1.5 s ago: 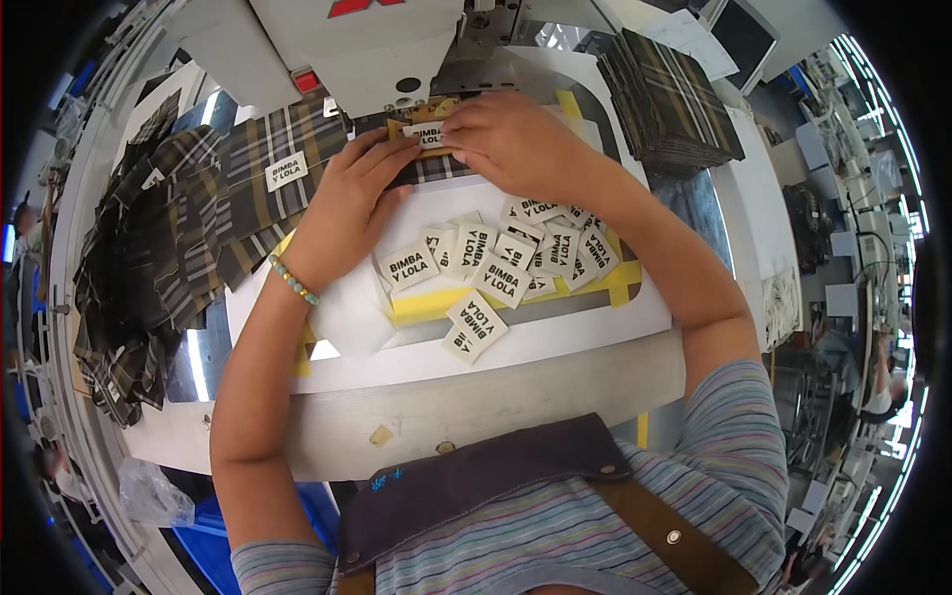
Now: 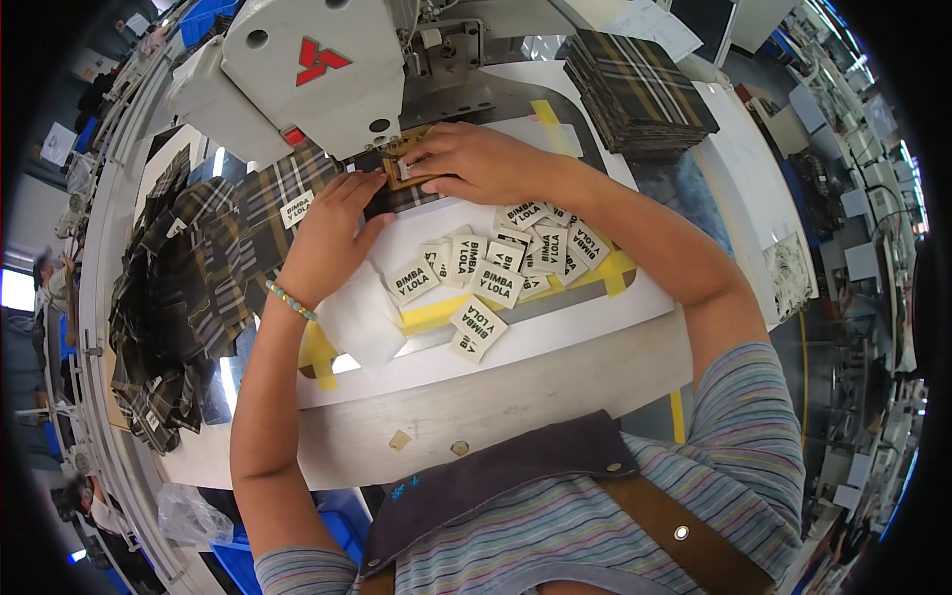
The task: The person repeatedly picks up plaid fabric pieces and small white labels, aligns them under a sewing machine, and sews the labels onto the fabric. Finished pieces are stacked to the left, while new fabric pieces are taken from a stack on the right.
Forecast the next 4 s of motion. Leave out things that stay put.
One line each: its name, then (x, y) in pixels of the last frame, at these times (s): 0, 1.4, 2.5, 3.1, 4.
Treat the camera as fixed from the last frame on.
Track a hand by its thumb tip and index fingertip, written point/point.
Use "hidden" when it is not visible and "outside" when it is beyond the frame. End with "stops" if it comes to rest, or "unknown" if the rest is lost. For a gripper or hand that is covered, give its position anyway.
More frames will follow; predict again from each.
plaid fabric piece: (405, 184) (422, 155) (400, 179) (394, 163) (418, 171)
white BIMBA Y LOLA label: (412, 167) (420, 150) (397, 169) (389, 154) (265, 236)
left hand: (386, 219)/(383, 176) (362, 212)/(379, 178) (375, 206)/(399, 175) (370, 191)/(388, 165) (382, 209)/(365, 179)
right hand: (433, 190)/(413, 178) (517, 127)/(515, 118) (518, 128)/(518, 119) (517, 135)/(515, 129) (487, 176)/(477, 154)

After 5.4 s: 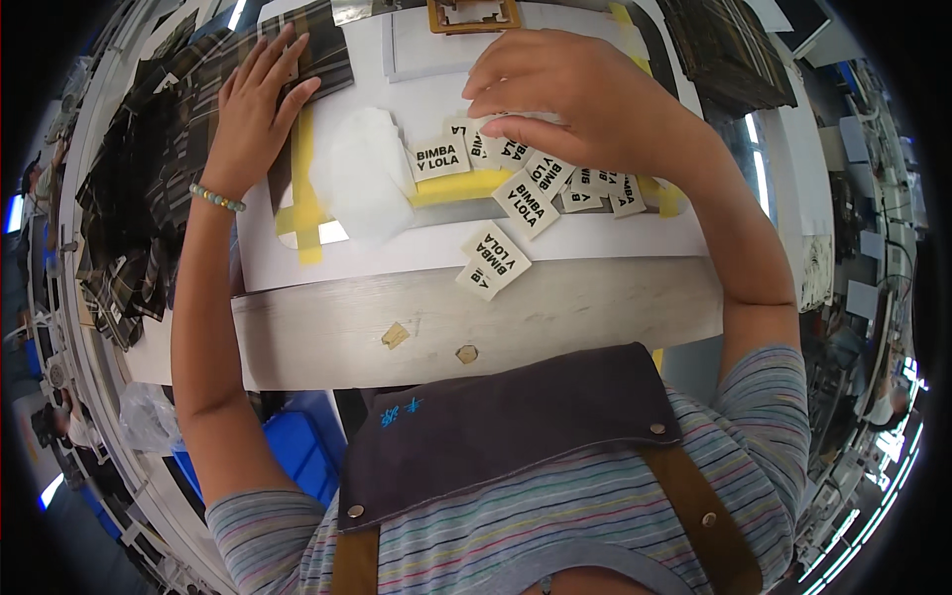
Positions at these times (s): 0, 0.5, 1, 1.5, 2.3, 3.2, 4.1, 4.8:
plaid fabric piece: (290, 62) (264, 74) stops
thin white backing sheet: hidden hidden (371, 116) (483, 59) (498, 4) (511, 7) outside outside
left hand: (309, 85)/(304, 37) (360, 199)/(326, 69) (389, 173)/(388, 75) (382, 146)/(389, 88) (449, 107)/(452, 52) (486, 112)/(471, 40) (468, 118)/(475, 88) (531, 250)/(533, 221)
right hand: (495, 130)/(488, 113) (414, 148)/(419, 128) (402, 131)/(419, 128) (520, 65)/(538, 66) (537, 72)/(526, 40) (508, 88)/(501, 47) (626, 51)/(612, 38) (378, 103)/(367, 100)

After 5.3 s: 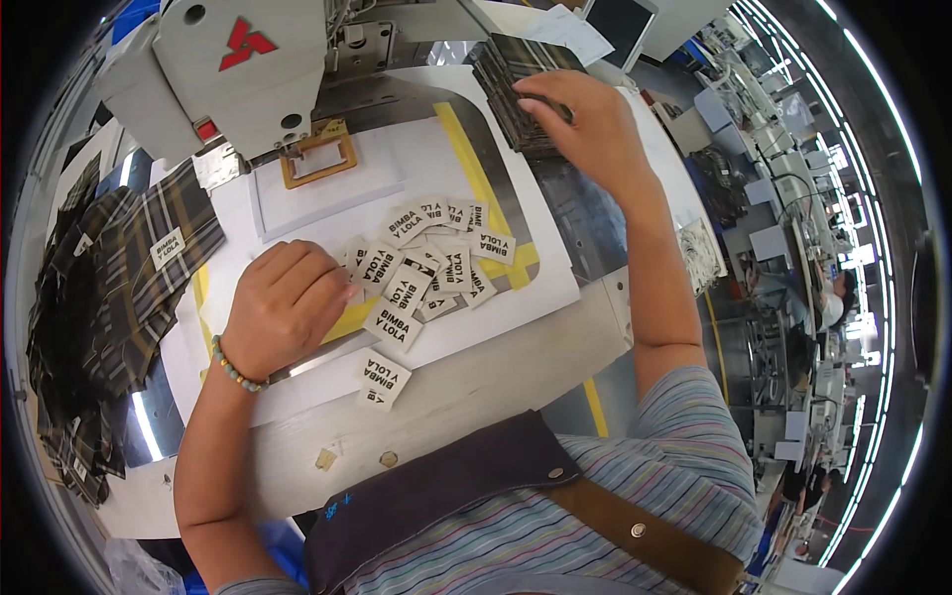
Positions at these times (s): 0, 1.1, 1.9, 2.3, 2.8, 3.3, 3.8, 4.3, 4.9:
plaid fabric piece: (535, 67) (542, 71) (450, 128) (420, 137) (354, 150) (324, 176) (318, 180) (318, 176) (321, 184)
left hand: (342, 289)/(337, 281) (349, 289)/(347, 282) (382, 194)/(398, 166) (364, 188)/(377, 168) (315, 230)/(326, 211) (260, 256)/(266, 220) (270, 273)/(270, 240) (278, 273)/(273, 238) (391, 393)/(346, 252)
right hand: (525, 107)/(522, 94) (573, 97)/(574, 106) (412, 187)/(410, 176) (480, 182)/(477, 174) (435, 168)/(429, 166) (403, 193)/(391, 171) (407, 208)/(387, 178) (410, 212)/(392, 180) (424, 284)/(385, 203)

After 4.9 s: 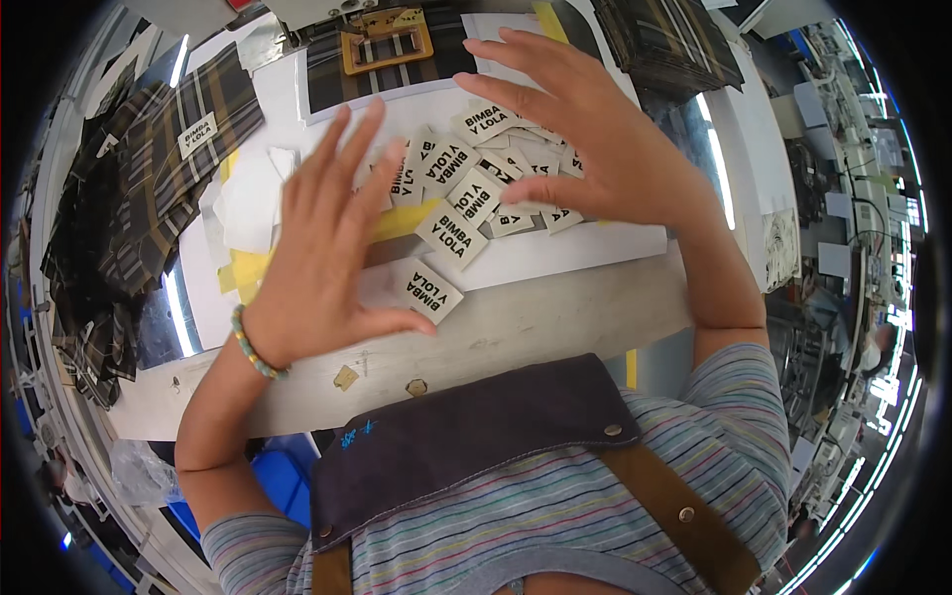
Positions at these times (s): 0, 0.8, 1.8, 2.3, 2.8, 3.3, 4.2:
white BIMBA Y LOLA label: (430, 290) (430, 290) (408, 139) (408, 45) (386, 42) stops
pile of white labels: (483, 176) (466, 161) (464, 128) stops
left hand: (436, 317)/(407, 139) (446, 186)/(445, 86) (389, 151)/(413, 161) (333, 112)/(341, 81) (365, 111)/(375, 65) (366, 103)/(370, 55) (331, 108)/(339, 69)
right hand: (500, 194)/(466, 89) (494, 215)/(442, 103) (444, 102)/(434, 77) (419, 38)/(421, 36) (395, 36)/(391, 30) (455, 58)/(412, 50) (433, 62)/(383, 60)

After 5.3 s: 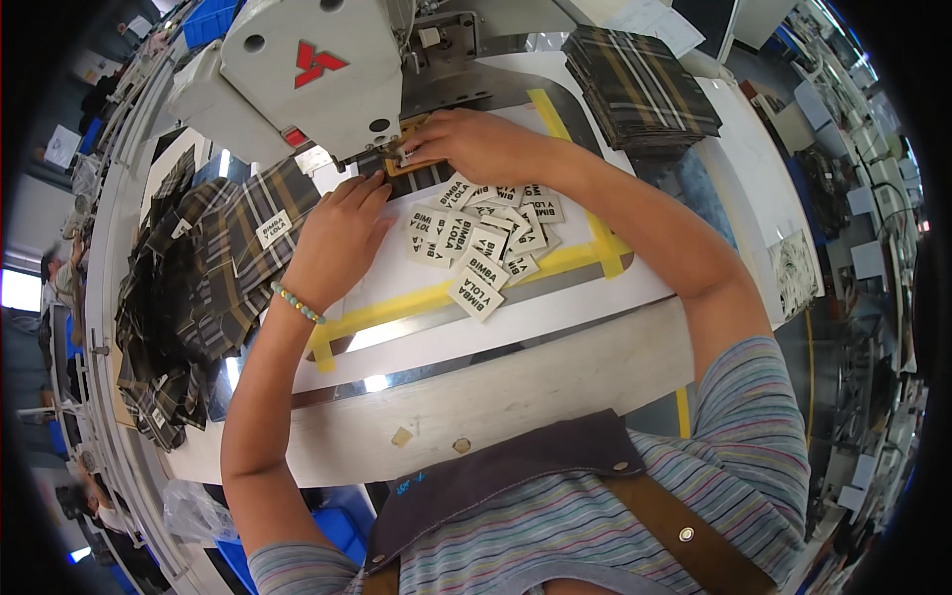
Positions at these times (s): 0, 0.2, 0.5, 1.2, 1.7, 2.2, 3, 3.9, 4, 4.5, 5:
plaid fabric piece: (416, 177) (416, 177) (416, 177) (416, 177) (416, 177) (416, 177) (396, 184) (405, 172) (403, 173) (401, 159) (394, 164)
white BIMBA Y LOLA label: (415, 155) (421, 143) (459, 131) (459, 131) (459, 131) (459, 131) (388, 168) (390, 165) (389, 165) (390, 151) (396, 168)
left hand: (383, 222)/(384, 188) (378, 223)/(380, 190) (363, 294)/(362, 254) (482, 571)/outside (368, 314)/(380, 271) (356, 282)/(366, 239) (389, 213)/(399, 175) (380, 202)/(401, 172) (379, 199)/(401, 170) (372, 193)/(386, 165) (349, 205)/(343, 177)
right hand: (453, 154)/(411, 161) (453, 148)/(414, 153) (599, 7)/outside (682, 15)/(705, 12) (685, 26)/(707, 19) (643, 9)/outside (426, 199)/(412, 175) (463, 143)/(454, 132) (463, 143)/(456, 133) (460, 149)/(447, 140) (459, 165)/(448, 152)

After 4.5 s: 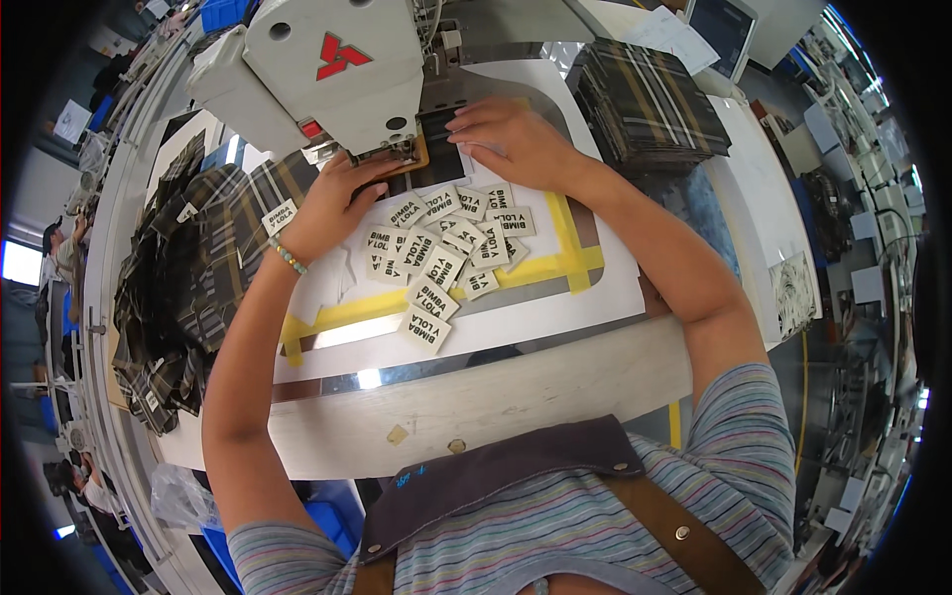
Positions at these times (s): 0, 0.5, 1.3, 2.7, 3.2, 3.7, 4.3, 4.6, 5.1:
plaid fabric piece: (408, 159) (400, 165) (421, 166) (276, 210) stops
white BIMBA Y LOLA label: (397, 152) (402, 169) (402, 169) (273, 220) stops
thin white backing sheet: hidden hidden hidden hidden hidden (392, 244) (516, 149) (451, 180) (436, 172)
left hand: (376, 191)/(392, 164) (353, 202)/(349, 174) (384, 181)/(371, 185) (267, 246)/(251, 221) (426, 282)/(411, 199) (391, 304)/(386, 211) (388, 273)/(380, 214) (409, 264)/(408, 211) (440, 246)/(426, 194)
right hand: (467, 152)/(455, 142) (466, 168)/(455, 155) (475, 171)/(484, 162) (449, 257)/(427, 223) (476, 261)/(454, 230) (413, 255)/(402, 246) (527, 128)/(532, 127) (483, 178)/(489, 176) (471, 200)/(465, 174)

